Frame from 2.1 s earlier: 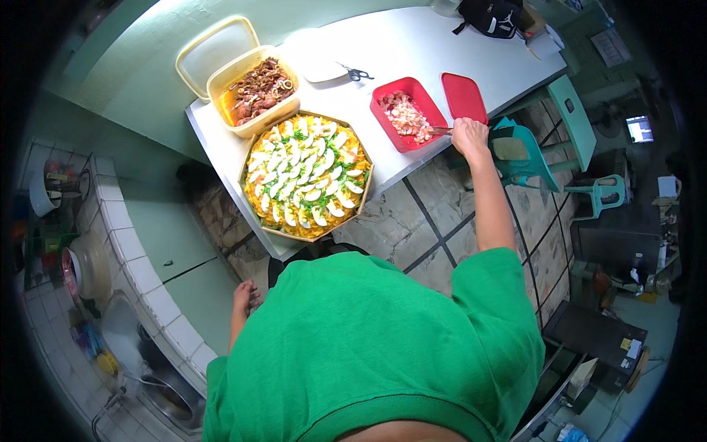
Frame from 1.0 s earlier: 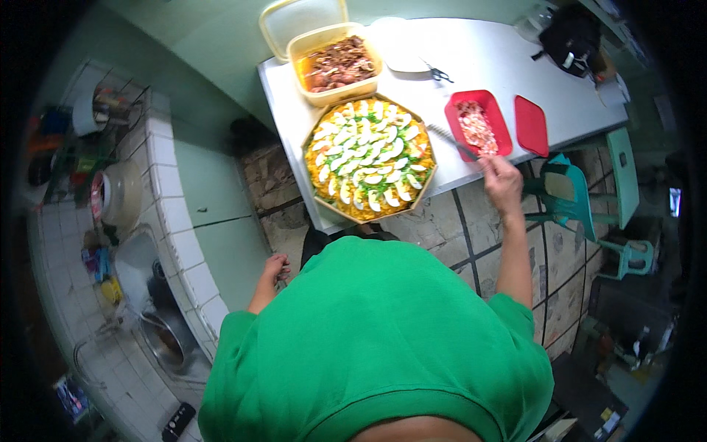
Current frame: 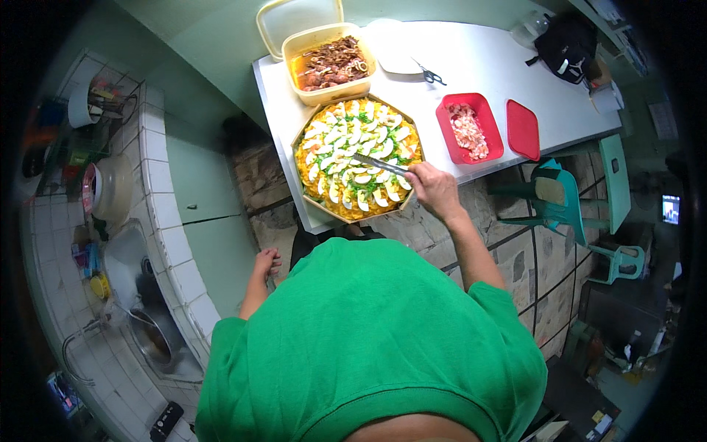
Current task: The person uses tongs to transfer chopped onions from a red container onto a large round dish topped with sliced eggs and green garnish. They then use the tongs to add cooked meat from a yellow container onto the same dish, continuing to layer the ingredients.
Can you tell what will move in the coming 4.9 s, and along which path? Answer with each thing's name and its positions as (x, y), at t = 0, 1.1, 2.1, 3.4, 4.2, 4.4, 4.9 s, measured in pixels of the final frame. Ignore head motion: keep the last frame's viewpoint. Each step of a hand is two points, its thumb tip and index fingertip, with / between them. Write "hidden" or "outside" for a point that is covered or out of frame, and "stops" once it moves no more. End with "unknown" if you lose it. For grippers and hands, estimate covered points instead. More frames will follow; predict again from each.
metal tongs: (383, 165) (436, 139) (506, 154) (498, 155) (424, 195) (424, 198) (460, 174)
right hand: (408, 174)/(414, 174) (464, 157)/(459, 157) (524, 162)/(525, 162) (509, 162)/(513, 165) (448, 213)/(450, 203) (444, 217)/(445, 204) (488, 190)/(487, 187)

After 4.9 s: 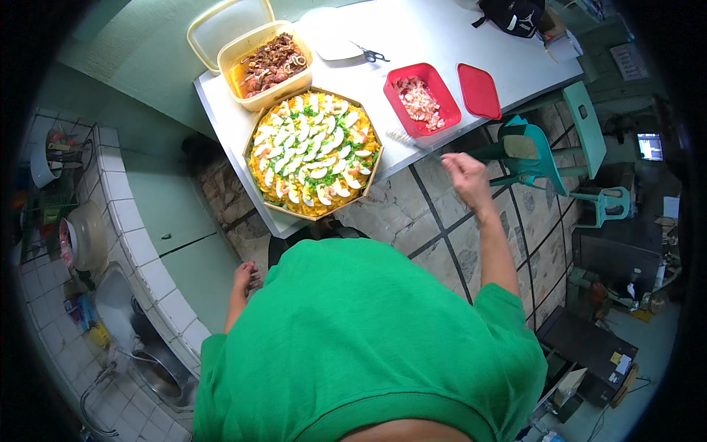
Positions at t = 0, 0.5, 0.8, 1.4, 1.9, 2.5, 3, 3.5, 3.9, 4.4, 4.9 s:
metal tongs: (418, 148) (412, 141) (394, 170) (425, 156) (457, 117) (382, 112) (394, 95) (446, 107) (452, 105) (320, 146) (445, 99)
right hand: (450, 158)/(449, 155) (439, 150)/(440, 150) (420, 178)/(420, 178) (456, 170)/(453, 170) (473, 128)/(475, 132) (411, 123)/(410, 125) (418, 108)/(416, 111) (463, 117)/(467, 117) (471, 119)/(472, 116) (347, 152)/(344, 142) (459, 115)/(461, 115)

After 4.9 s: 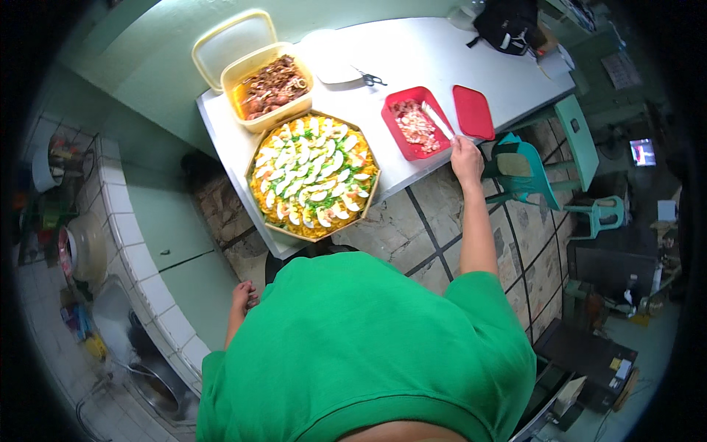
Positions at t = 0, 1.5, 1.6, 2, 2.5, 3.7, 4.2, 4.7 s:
metal tongs: (441, 123) (437, 114) (443, 116) (432, 136) (392, 163) (435, 132) (437, 129) (429, 130)
right hand: (453, 138)/(455, 138) (454, 133)/(454, 132) (458, 137)/(458, 138) (447, 143)/(451, 146) (421, 173)/(418, 171) (450, 140)/(453, 144) (454, 142)/(456, 143) (443, 134)/(446, 140)

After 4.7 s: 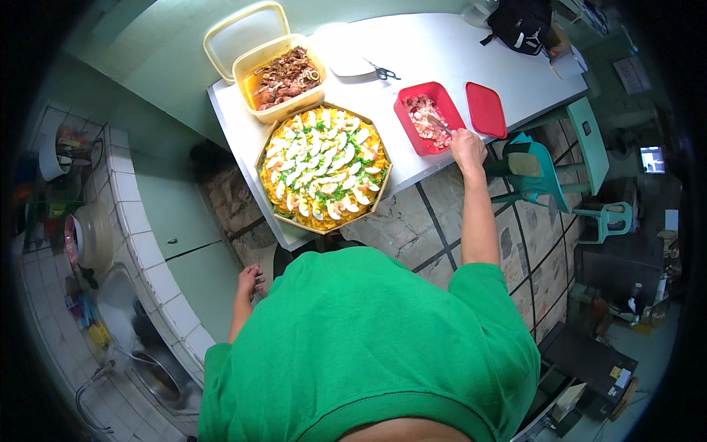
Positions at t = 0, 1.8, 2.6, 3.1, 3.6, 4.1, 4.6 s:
metal tongs: (442, 126) (462, 147) (385, 171) (459, 129) (447, 130) (359, 158) (352, 173)
right hand: (455, 130)/(459, 136) (480, 153)/(484, 156) (417, 171)/(417, 171) (472, 132)/(477, 137) (464, 135)/(469, 139) (392, 168)/(392, 160) (383, 181)/(382, 172)

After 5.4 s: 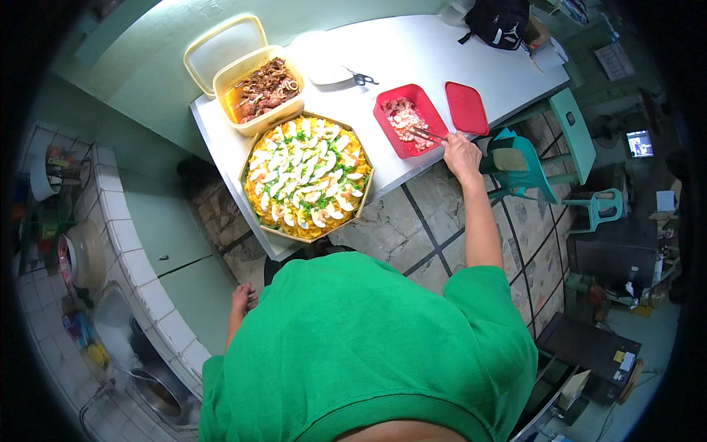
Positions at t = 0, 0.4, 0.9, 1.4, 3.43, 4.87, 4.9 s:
metal tongs: (429, 135) (441, 131) (343, 162) (370, 142) (444, 139) (316, 209) (313, 208)
right hand: (446, 140)/(451, 142) (462, 144)/(462, 148) (371, 163)/(372, 165) (400, 148)/(398, 151) (458, 136)/(463, 139) (351, 211)/(351, 205) (346, 211)/(346, 205)

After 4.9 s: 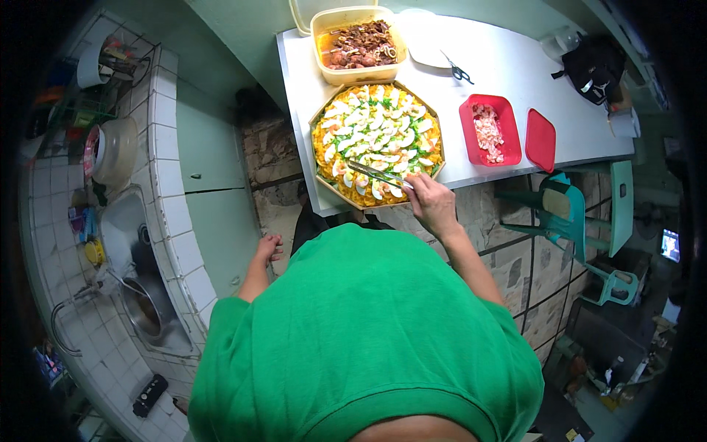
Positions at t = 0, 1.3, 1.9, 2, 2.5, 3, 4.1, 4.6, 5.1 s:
metal tongs: (378, 173) (395, 184) (517, 154) (517, 154) (524, 153) (418, 122) (517, 154) (511, 152) (508, 145)
left hand: (279, 234)/(281, 235) (278, 229)/(281, 229) (277, 226)/(279, 226) (276, 226)/(277, 226) (274, 227)/(276, 227) (277, 218)/(280, 217) stops
right hand: (409, 188)/(411, 182) (422, 197)/(424, 194) (530, 166)/(530, 172) (531, 165)/(531, 171) (538, 170)/(537, 171) (449, 136)/(446, 136) (525, 163)/(526, 170) (524, 158)/(528, 163) (520, 156)/(522, 159)

